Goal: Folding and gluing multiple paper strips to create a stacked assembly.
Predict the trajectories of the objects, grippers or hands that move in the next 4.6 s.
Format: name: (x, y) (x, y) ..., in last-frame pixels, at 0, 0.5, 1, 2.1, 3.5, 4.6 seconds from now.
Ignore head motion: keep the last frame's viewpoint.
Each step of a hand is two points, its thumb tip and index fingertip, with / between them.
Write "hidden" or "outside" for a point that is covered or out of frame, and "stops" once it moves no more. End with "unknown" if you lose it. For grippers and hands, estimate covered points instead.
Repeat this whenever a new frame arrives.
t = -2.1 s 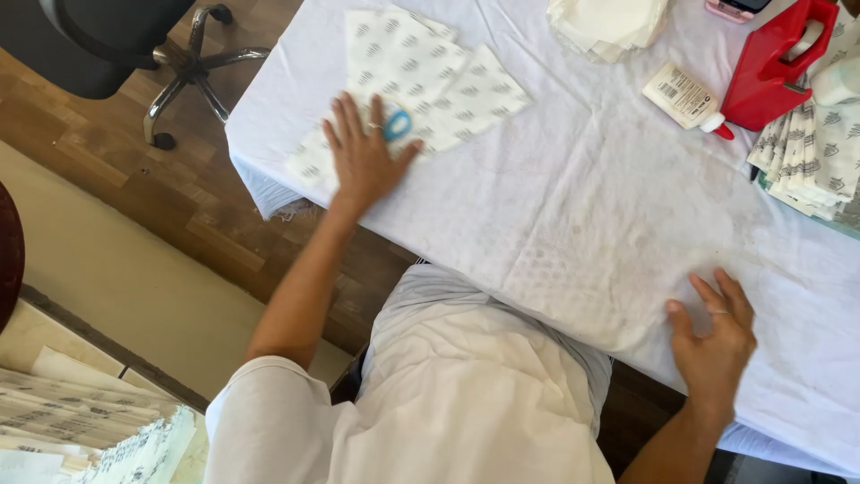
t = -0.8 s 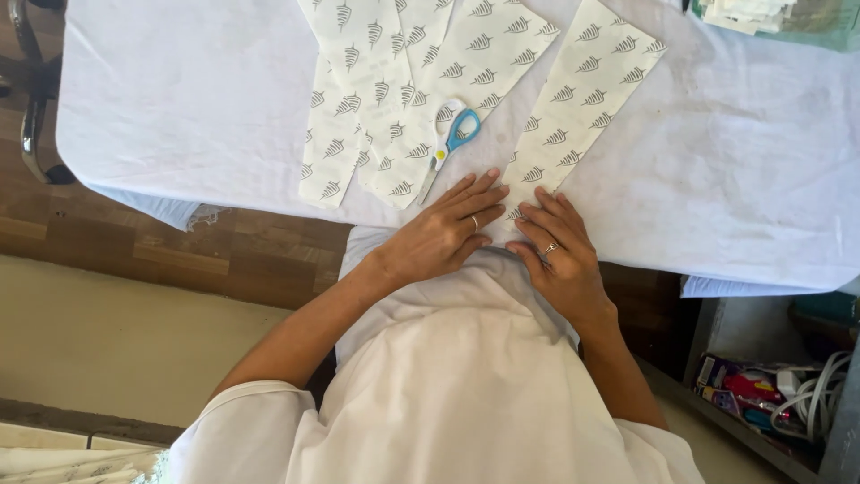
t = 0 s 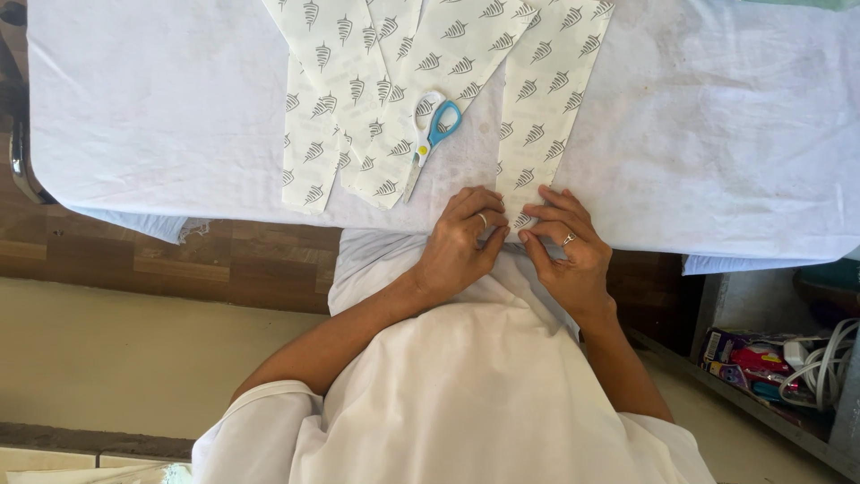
blue and white scissors: (426, 141) (426, 141) (437, 125) (611, 189) (763, 187) (763, 187)
leaf-print paper strip: (546, 97) (548, 96) (571, 106) (675, 108) stops
leaf-print paper strip: (443, 70) (443, 70) (443, 70) (443, 70) (535, 108) (531, 113)
left hand: (508, 223)/(504, 222) (492, 222)/(508, 218) (465, 181)/(474, 184) (521, 171)/(525, 136) (513, 230)/(511, 224) (513, 219)/(505, 219)
right hand: (519, 229)/(528, 234) (527, 231)/(529, 227) (541, 224)/(537, 199) (603, 203)/(630, 180) (524, 232)/(530, 227) (522, 223)/(532, 225)

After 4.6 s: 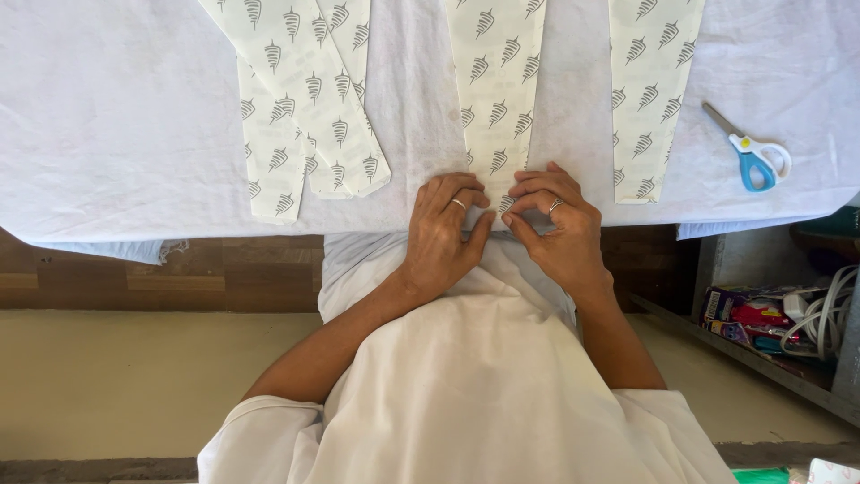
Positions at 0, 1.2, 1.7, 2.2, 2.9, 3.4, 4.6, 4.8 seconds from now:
leaf-print paper strip: (496, 97) (563, 77) (561, 87) stops
leaf-print paper strip: (302, 78) (302, 78) (329, 59) (487, 79) (486, 98) (485, 98) (499, 94) (499, 94)
leaf-print paper strip: (348, 43) (348, 43) (348, 43) (348, 43) (348, 43) (348, 43) (425, 96) (427, 101)
left hand: (492, 208)/(483, 210) (537, 205)/(566, 170) (386, 158)/(388, 119) (505, 185)/(509, 158) (490, 222)/(487, 215) (479, 206)/(488, 200) (463, 196)/(457, 163) (445, 223)/(442, 198)
right hand: (501, 211)/(512, 212) (604, 200)/(610, 171) (602, 200)/(613, 171) (554, 203)/(562, 175) (503, 223)/(506, 214) (505, 208)/(510, 210) (515, 216)/(492, 197) (467, 223)/(452, 203)

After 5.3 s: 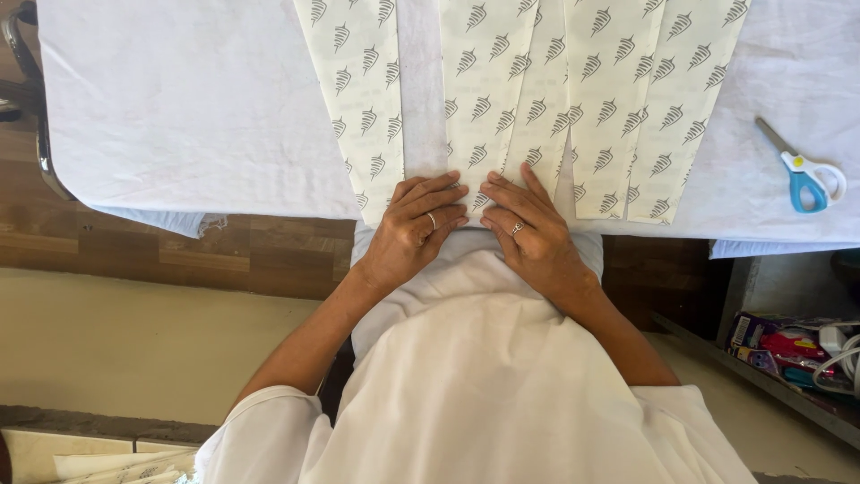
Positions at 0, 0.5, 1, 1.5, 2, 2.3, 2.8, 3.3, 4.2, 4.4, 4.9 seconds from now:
leaf-print paper strip: (361, 94) (361, 94) (387, 89) (369, 93) (373, 92) (380, 94) (391, 94) (405, 76) stops
left hand: (465, 215)/(466, 210) (443, 196)/(459, 197) (420, 168)/(429, 132) (407, 218)/(398, 193) (408, 217)/(404, 194) (398, 215)/(395, 202) (391, 199)/(394, 195) (385, 197)/(400, 184) (469, 168)/(488, 166) (510, 176)/(528, 173) (648, 183)/(657, 186)
right hand: (481, 216)/(485, 211) (488, 206)/(484, 203) (491, 211)/(469, 197) (410, 217)/(410, 193) (404, 218)/(409, 197) (407, 217)/(411, 205) (413, 202)/(420, 206) (424, 202)/(421, 198) outside outside (851, 180)/outside

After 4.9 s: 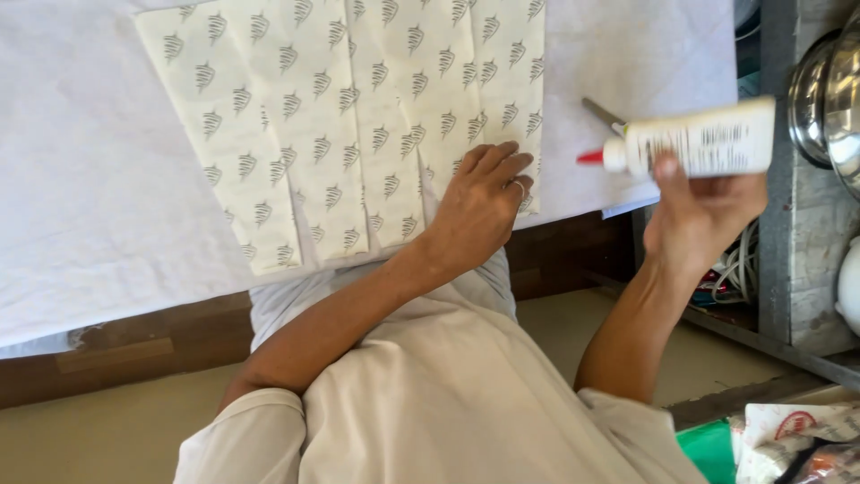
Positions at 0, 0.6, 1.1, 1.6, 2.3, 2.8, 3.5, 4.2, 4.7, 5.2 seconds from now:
white glue bottle with red tip: (692, 144) (617, 201) (588, 206) (587, 207) (594, 202) (637, 206) (619, 203) (598, 204) (544, 204) (573, 205)
left hand: (508, 180)/(517, 181) (520, 209)/(520, 184) (508, 224)/(526, 181) (505, 224)/(522, 181) (509, 226)/(523, 180) (519, 214)/(521, 184) (493, 191)/(524, 182) (468, 195)/(469, 193) (460, 238)/(460, 205) (463, 221)/(459, 204)
right hand: (661, 147)/(697, 129) (596, 210)/(635, 186) (575, 217)/(608, 197) (568, 216)/(602, 201) (574, 213)/(609, 195) (620, 211)/(651, 192) (597, 208)/(632, 194) (585, 208)/(617, 188) (525, 220)/(555, 199) (557, 216)/(586, 195)

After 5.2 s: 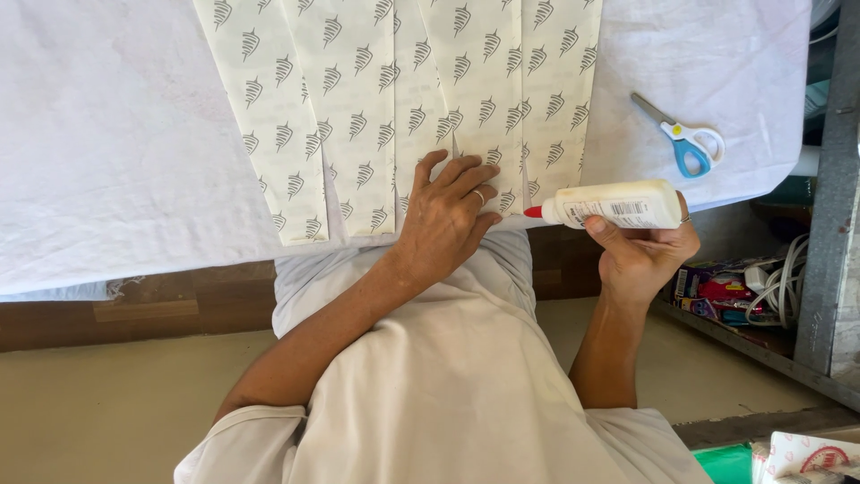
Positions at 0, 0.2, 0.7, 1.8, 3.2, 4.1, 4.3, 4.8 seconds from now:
white glue bottle with red tip: (610, 207) (577, 203) (593, 202) (534, 197) (520, 203) (468, 197) (446, 199) (436, 196)
left hand: (493, 214)/(491, 195) (486, 203)/(490, 194) (480, 192)/(497, 185) (425, 222)/(424, 197) (420, 222)/(420, 195) (342, 228)/(339, 218) (346, 240)/(340, 220) (352, 240)/(337, 218)
right hand: (591, 216)/(626, 198) (555, 217)/(589, 197) (572, 213)/(609, 192) (518, 212)/(549, 185) (503, 220)/(534, 192) (459, 217)/(489, 183) (433, 220)/(457, 191) (426, 219)/(448, 188)

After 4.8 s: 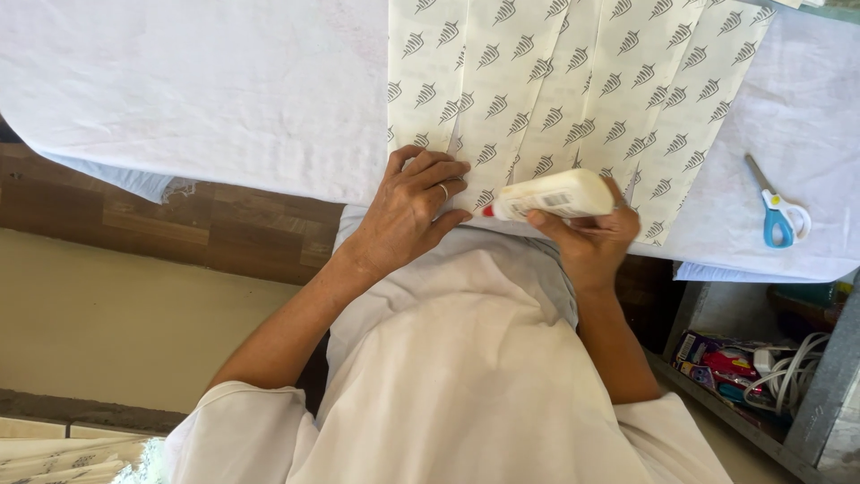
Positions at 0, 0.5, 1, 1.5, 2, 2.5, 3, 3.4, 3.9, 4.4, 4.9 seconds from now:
white glue bottle with red tip: (552, 196) (525, 195) (569, 193) (474, 180) (497, 179) (457, 173) (440, 169) (749, 166) (781, 200) (804, 205) (804, 205)
left hand: (466, 214)/(463, 188) (460, 192)/(465, 187) (416, 181)/(420, 179) (391, 211)/(396, 182) (394, 206)/(396, 182) (386, 200)/(395, 181) (379, 205)/(396, 183) (395, 190)/(413, 167) (648, 230)/(660, 222) (657, 235)/(661, 227) (661, 227)/(646, 229)
right hand: (535, 215)/(567, 192) (511, 213)/(543, 193) (547, 207)/(584, 184) (464, 200)/(490, 177) (485, 199)/(511, 174) (447, 195)/(473, 169) (436, 194)/(459, 164) (727, 180)/(795, 170) (782, 215)/(788, 209) (690, 238)/(702, 229) (690, 234)/(689, 232)

